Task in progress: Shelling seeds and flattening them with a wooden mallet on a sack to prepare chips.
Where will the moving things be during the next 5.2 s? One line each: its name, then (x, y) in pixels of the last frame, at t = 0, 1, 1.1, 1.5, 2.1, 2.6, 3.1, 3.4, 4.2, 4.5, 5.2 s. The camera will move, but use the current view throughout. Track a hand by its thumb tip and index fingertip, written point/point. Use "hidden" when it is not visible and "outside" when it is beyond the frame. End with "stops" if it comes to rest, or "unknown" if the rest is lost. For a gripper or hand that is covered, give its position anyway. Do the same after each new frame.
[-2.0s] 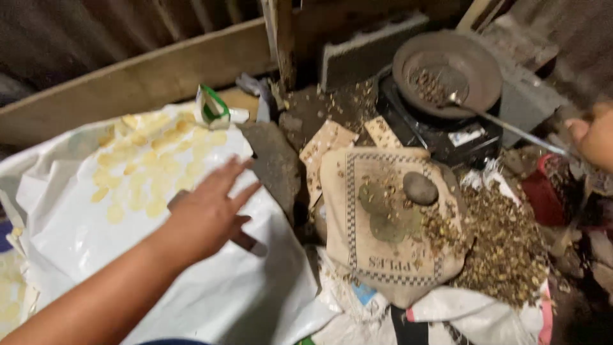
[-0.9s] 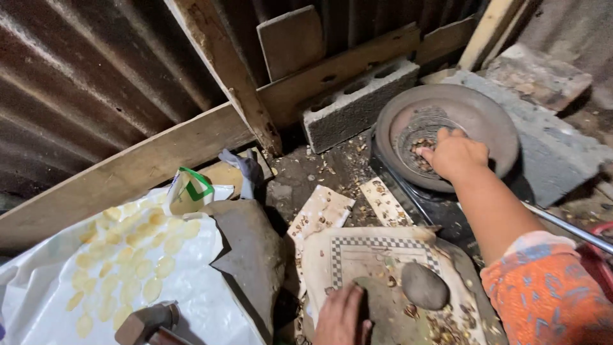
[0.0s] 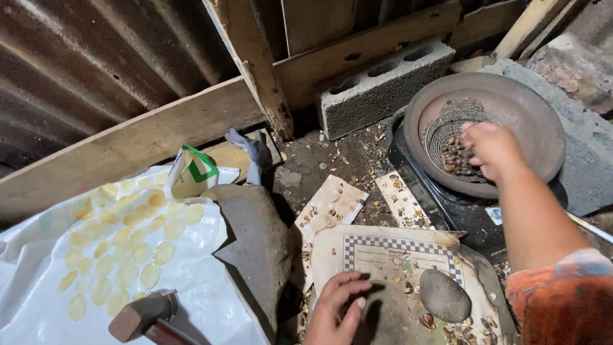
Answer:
round grey stone: (444, 296) (483, 332) (484, 343) outside (415, 339) (422, 324) (416, 319) (414, 328) (404, 321) (396, 321) (408, 333)
left hand: (360, 303)/(367, 287) (404, 344)/(401, 335) outside/(413, 343) (395, 341)/(397, 327) (389, 344)/(386, 322) (387, 329)/(379, 319) (376, 342)/(377, 321) (384, 338)/(380, 328) (375, 331)/(372, 324) (375, 340)/(369, 313) (377, 330)/(372, 321)
right hand: (465, 130)/(465, 138) outside/(478, 318) outside/(475, 314) outside/(432, 326) outside/(411, 317) (419, 342)/(422, 304) (412, 329)/(417, 294) outside/(407, 308) (408, 342)/(403, 305) (399, 342)/(398, 303) (403, 344)/(401, 307)

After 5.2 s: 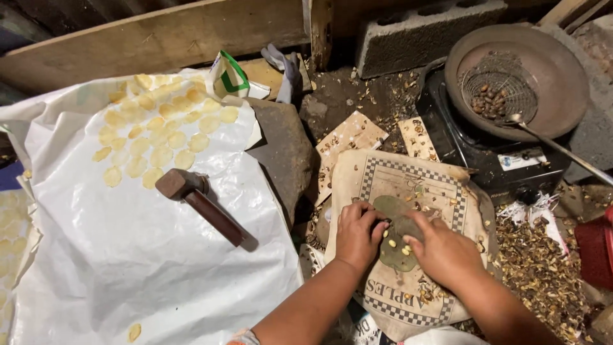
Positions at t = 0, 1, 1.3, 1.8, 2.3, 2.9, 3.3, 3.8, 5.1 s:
round grey stone: (410, 230) (393, 217) (396, 213) (391, 209) (388, 203) (442, 204) (447, 207) stops
left hand: (384, 225)/(382, 217) (372, 230)/(367, 211) (362, 225)/(362, 216) (368, 215)/(365, 208) (369, 225)/(362, 212) (367, 263)/(365, 255) (289, 282)/(290, 262) (306, 248)/(308, 246) (373, 250)/(371, 252)
right hand: (405, 237)/(408, 211) (391, 233)/(393, 203) (390, 221)/(398, 196) (389, 235)/(393, 205) (381, 214)/(388, 186) (434, 226)/(434, 194) (437, 234)/(438, 200) (458, 235)/(463, 211) (429, 229)/(432, 229)

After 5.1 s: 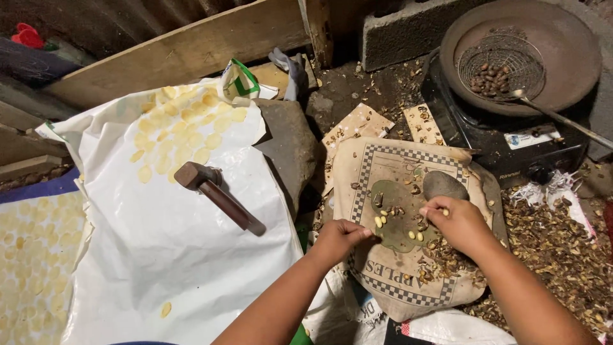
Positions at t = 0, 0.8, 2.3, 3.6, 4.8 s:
dark brown mallet: (214, 193) (214, 193) (214, 193) (144, 177) (138, 175)
handful of seeds: (398, 226) (393, 230) (173, 167) hidden hidden
left hand: (368, 233)/(368, 236) (369, 227)/(383, 235) (145, 163)/(155, 163) (129, 204)/(125, 196) (139, 210)/(128, 204)
right hand: (424, 211)/(429, 212) (401, 246)/(401, 235) (227, 196)/(233, 168) (143, 187)/(157, 172) (133, 184)/(155, 171)

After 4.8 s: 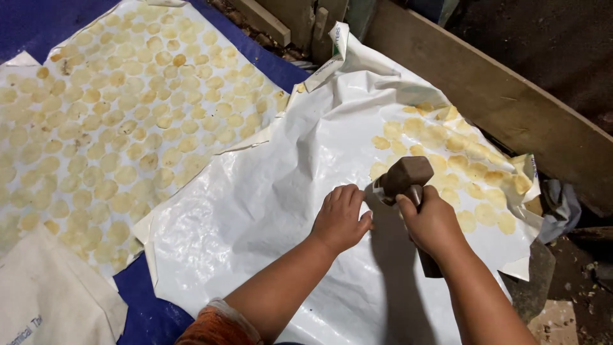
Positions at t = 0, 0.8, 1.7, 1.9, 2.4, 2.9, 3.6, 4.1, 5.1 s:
dark brown mallet: (410, 195) (443, 294) (424, 243) (459, 242) (428, 251) (434, 237) (403, 243) (421, 232) (440, 251)
left hand: (366, 214)/(362, 196) (388, 240)/(407, 231) (369, 234)/(379, 224) (392, 234)/(395, 230) (370, 212)/(369, 204) (371, 214)/(370, 206) (361, 205)/(368, 197) (355, 209)/(364, 195) (369, 223)/(380, 209)
right hand: (399, 198)/(417, 201) (433, 299)/(457, 291) (418, 252)/(443, 244) (446, 245)/(458, 254) (417, 257)/(438, 257) (422, 244)/(443, 241) (393, 254)/(417, 249) (407, 241)/(431, 234) (416, 260)/(434, 257)

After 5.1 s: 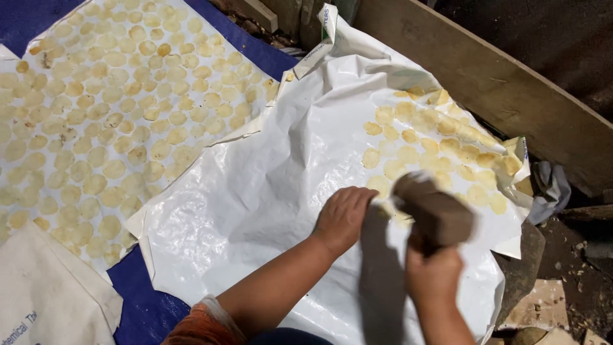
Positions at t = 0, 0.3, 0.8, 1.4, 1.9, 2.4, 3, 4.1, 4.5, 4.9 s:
dark brown mallet: (432, 228) (412, 206) (404, 200) (403, 160) (371, 172) (440, 281) (447, 266) (459, 262) (455, 267) (450, 269)
left hand: (362, 204)/(371, 190) (345, 193)/(343, 174) (331, 204)/(333, 193) (339, 180)/(344, 150) (326, 185)/(331, 164) (358, 195)/(341, 154) (352, 187)/(345, 160) (364, 195)/(365, 191) (346, 180)/(352, 168) (357, 154)/(360, 147)
right hand: (409, 238)/(426, 235) (401, 216)/(422, 220) (391, 210)/(414, 209) (383, 171)/(401, 164) (361, 181)/(384, 177) (430, 283)/(454, 280) outside (445, 265)/(465, 259) (441, 274)/(465, 268) (438, 278)/(463, 270)

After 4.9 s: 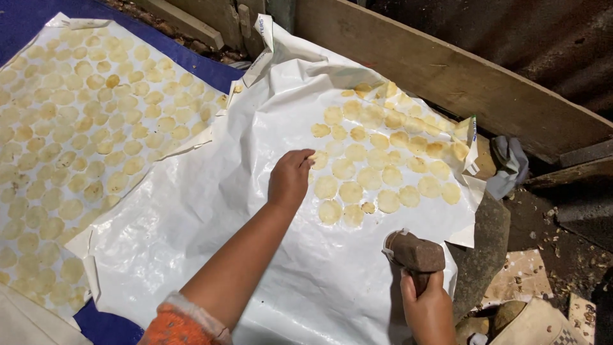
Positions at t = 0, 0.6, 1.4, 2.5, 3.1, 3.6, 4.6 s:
dark brown mallet: (418, 265) (340, 141) (340, 144) (405, 234) (405, 234) (405, 234) hidden
white plastic sack with chips: (287, 190) (287, 190) (287, 190) (308, 181) (412, 189) stops
left hand: (309, 162)/(311, 154) (307, 161)/(303, 144) (293, 190)/(294, 162) (283, 185)/(282, 166) outside outside outside
right hand: (407, 275)/(432, 263) (335, 150)/(354, 148) (339, 149)/(359, 149) (436, 273)/(452, 269) outside outside outside

